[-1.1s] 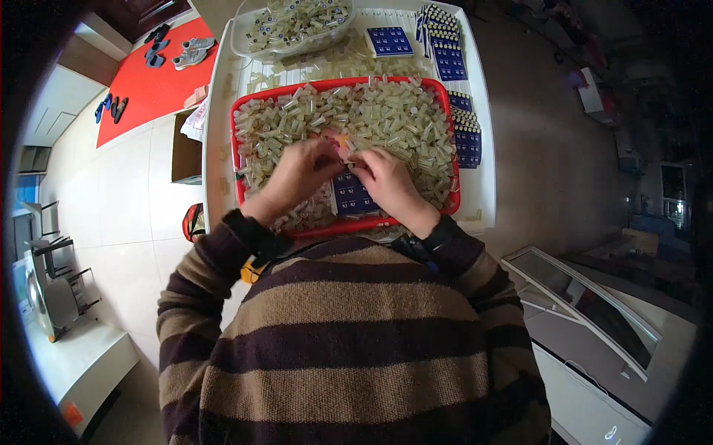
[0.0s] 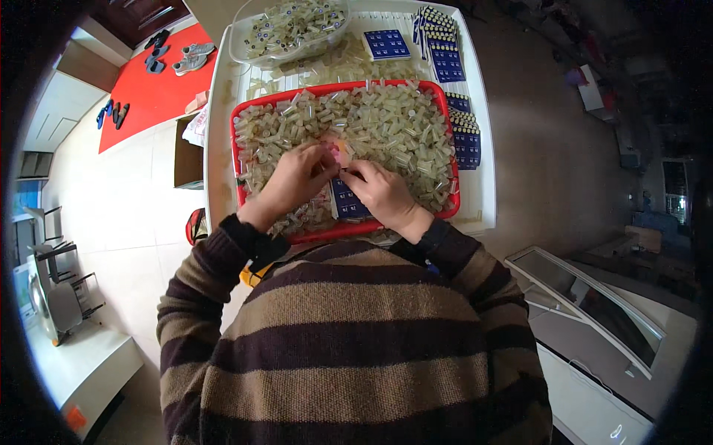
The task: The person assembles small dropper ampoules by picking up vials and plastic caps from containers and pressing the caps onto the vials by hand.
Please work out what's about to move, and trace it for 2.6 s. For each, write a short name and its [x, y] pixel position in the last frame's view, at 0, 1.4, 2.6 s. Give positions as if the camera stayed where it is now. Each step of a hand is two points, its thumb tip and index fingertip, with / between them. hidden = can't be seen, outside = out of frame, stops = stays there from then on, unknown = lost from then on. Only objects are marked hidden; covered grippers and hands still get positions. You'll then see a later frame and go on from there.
left hand: [330, 173]/[328, 161] [320, 119]/[319, 113] [336, 169]/[334, 160]
right hand: [357, 183]/[347, 173] [345, 175]/[346, 169] [354, 162]/[350, 161]

